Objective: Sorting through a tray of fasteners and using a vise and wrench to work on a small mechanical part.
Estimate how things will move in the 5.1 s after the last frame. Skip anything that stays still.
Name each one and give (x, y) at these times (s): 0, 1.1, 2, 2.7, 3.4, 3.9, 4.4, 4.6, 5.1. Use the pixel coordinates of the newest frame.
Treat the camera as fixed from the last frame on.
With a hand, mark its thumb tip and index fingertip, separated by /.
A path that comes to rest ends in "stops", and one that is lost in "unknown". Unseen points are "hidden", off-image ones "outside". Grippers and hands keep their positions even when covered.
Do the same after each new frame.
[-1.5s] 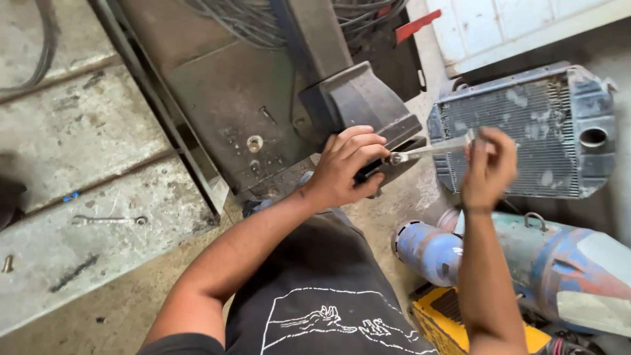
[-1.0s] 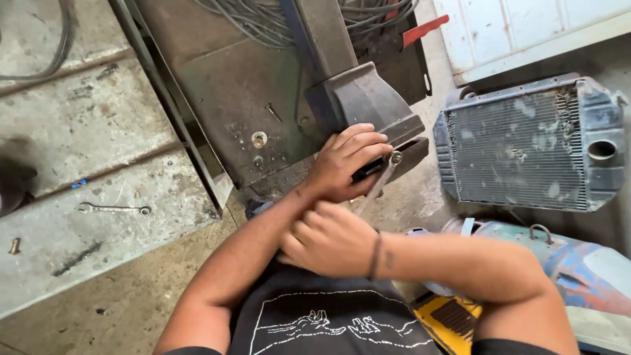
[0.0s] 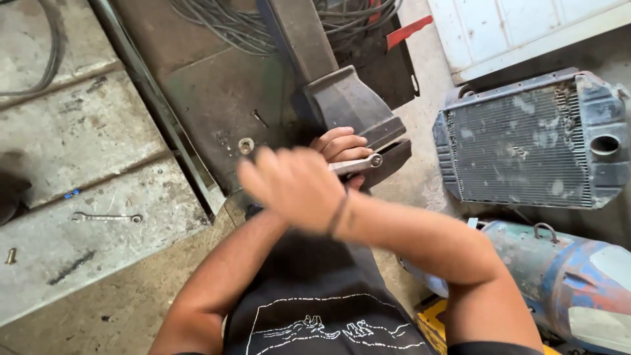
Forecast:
large silver combination wrench: (340, 168) (358, 185) hidden (417, 176) (381, 206) (361, 198) (406, 126) (410, 193) (337, 178)
right hand: (258, 176)/(244, 167) (284, 241)/(289, 227) (281, 110)/(276, 112) (477, 185)/(483, 171) (350, 273)/(352, 272) (295, 277)/(295, 270) (414, 65)/(448, 91) (437, 213)/(443, 192) (238, 232)/(223, 216)

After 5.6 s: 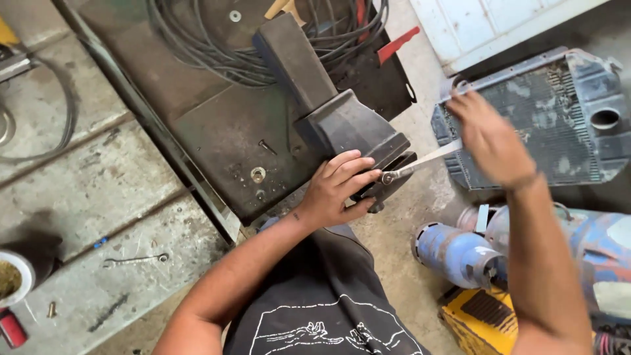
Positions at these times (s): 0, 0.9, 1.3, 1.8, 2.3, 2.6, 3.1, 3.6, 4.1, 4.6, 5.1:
large silver combination wrench: (429, 158) (389, 138) (402, 222) (379, 142) (378, 216) (391, 212) (413, 206) (394, 140) (383, 140) (378, 139) (348, 198)
left hand: (373, 196)/(377, 174) (373, 197)/(378, 172) (373, 198)/(379, 172) (370, 196)/(374, 173) (370, 201)/(373, 173) (349, 183)/(359, 162) (369, 197)/(375, 173) (370, 199)/(373, 177) (389, 187)/(379, 170) (391, 186)/(379, 171) (396, 188)/(380, 174)
right hand: (461, 123)/(447, 96) (360, 64)/(347, 55) (426, 272)/(420, 237) (348, 68)/(334, 51) (359, 309)/(343, 275) (285, 123)/(268, 102) (447, 221)/(442, 194) (395, 66)/(388, 60) (365, 74)/(361, 64) (355, 64)/(349, 56) (260, 236)/(260, 231)

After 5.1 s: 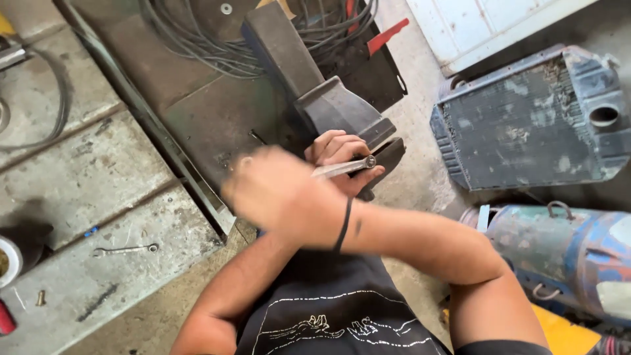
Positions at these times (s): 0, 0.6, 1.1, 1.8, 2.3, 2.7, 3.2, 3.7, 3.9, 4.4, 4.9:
large silver combination wrench: (330, 171) (406, 167) (337, 183) (396, 130) (369, 201) (404, 145) (351, 193) (389, 142) (395, 151) (408, 172) (344, 133)
left hand: (383, 168)/(367, 155) (373, 169)/(363, 163) (366, 175)/(350, 160) (378, 171)/(367, 156) (380, 167)/(375, 153) (381, 166)/(371, 157) (384, 163)/(375, 156) (388, 165)/(377, 155) (374, 165)/(371, 155) (388, 170)/(379, 152) (391, 164)/(378, 154)
right hand: (240, 206)/(241, 202) (473, 147)/(477, 144) (262, 226)/(263, 212) (450, 86)/(443, 72) (344, 270)/(349, 251) (459, 108)/(472, 98) (301, 237)/(310, 243) (449, 107)/(448, 84) (327, 89)/(305, 93) (454, 147)/(448, 141) (301, 78)/(294, 69)

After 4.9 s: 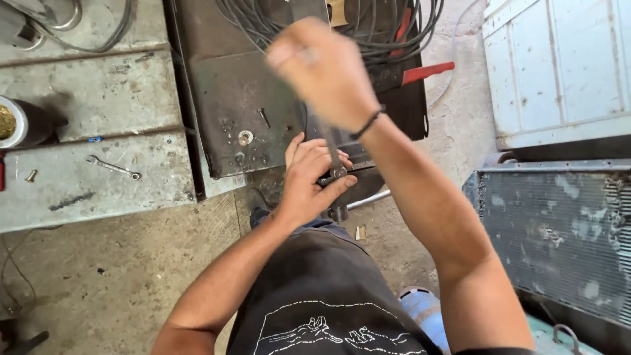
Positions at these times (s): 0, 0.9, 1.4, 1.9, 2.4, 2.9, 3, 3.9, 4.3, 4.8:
large silver combination wrench: (325, 133) (206, 102) (217, 100) stops
steel vise handle: (370, 199) hidden hidden hidden hidden hidden hidden (378, 202) (331, 234) (314, 212)
small threaded bolt part: hidden hidden (334, 172) (334, 172) (335, 173) (337, 173) (338, 174) (336, 175) (331, 178) (192, 194)
left hand: (355, 180)/(348, 166) (231, 135)/(217, 152) (239, 136)/(238, 125) (322, 179)/(331, 153) (333, 180)/(337, 165) (339, 180)/(343, 166) (342, 180)/(349, 168) (348, 179)/(346, 175) (342, 178)/(340, 176) (201, 201)/(210, 190)
right hand: (282, 52)/(284, 44) (330, 181)/(326, 168) (316, 181)/(336, 160) (318, 177)/(339, 158) (328, 176)/(327, 153) (349, 178)/(341, 177) (386, 184)/(378, 183) (403, 180)/(392, 192) (298, 249)/(317, 248) (243, 213)/(249, 207)

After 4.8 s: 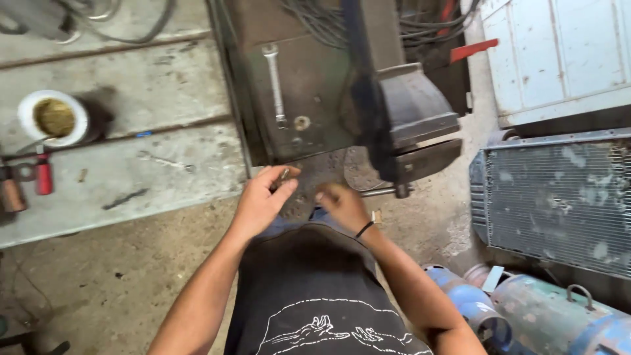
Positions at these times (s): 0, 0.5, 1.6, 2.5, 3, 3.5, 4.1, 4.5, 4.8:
small threaded bolt part: (283, 177) (162, 240) (131, 231) outside outside outside (18, 232) outside outside
silver flat washer: (302, 122) (300, 127) (166, 160) outside (9, 276) (27, 239) (45, 223) outside (10, 227)
left hand: (294, 182)/(298, 171) (176, 242)/(169, 231) (134, 232)/(128, 222) outside outside (1, 263)/outside (21, 229)/(16, 225) outside outside
right hand: (314, 195)/(316, 190) (295, 136)/(303, 118) (161, 171)/(173, 159) outside (5, 271)/(11, 275) (27, 232)/(38, 234) (42, 208)/(59, 218) (15, 223)/(21, 226) (15, 224)/(15, 226)

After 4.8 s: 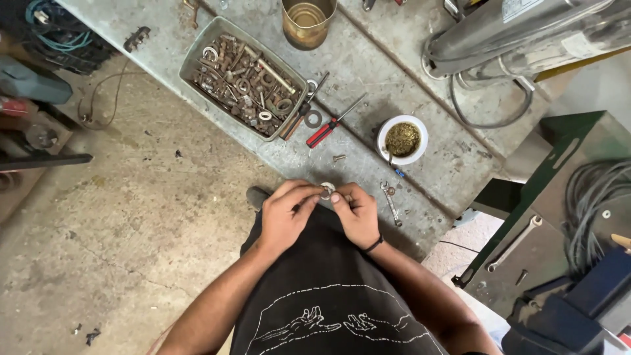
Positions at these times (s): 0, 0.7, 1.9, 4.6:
small threaded bolt part: (323, 193) (336, 187) (317, 199) (333, 196)
silver flat washer: (326, 189) (350, 189) hidden (349, 191)
left hand: (319, 196)/(324, 185) (334, 175)/(336, 169) (314, 196)/(317, 190) (329, 196)/(333, 193)
right hand: (334, 193)/(332, 194) (358, 191)/(356, 193) (328, 202)/(331, 193) (405, 279)/(379, 281)

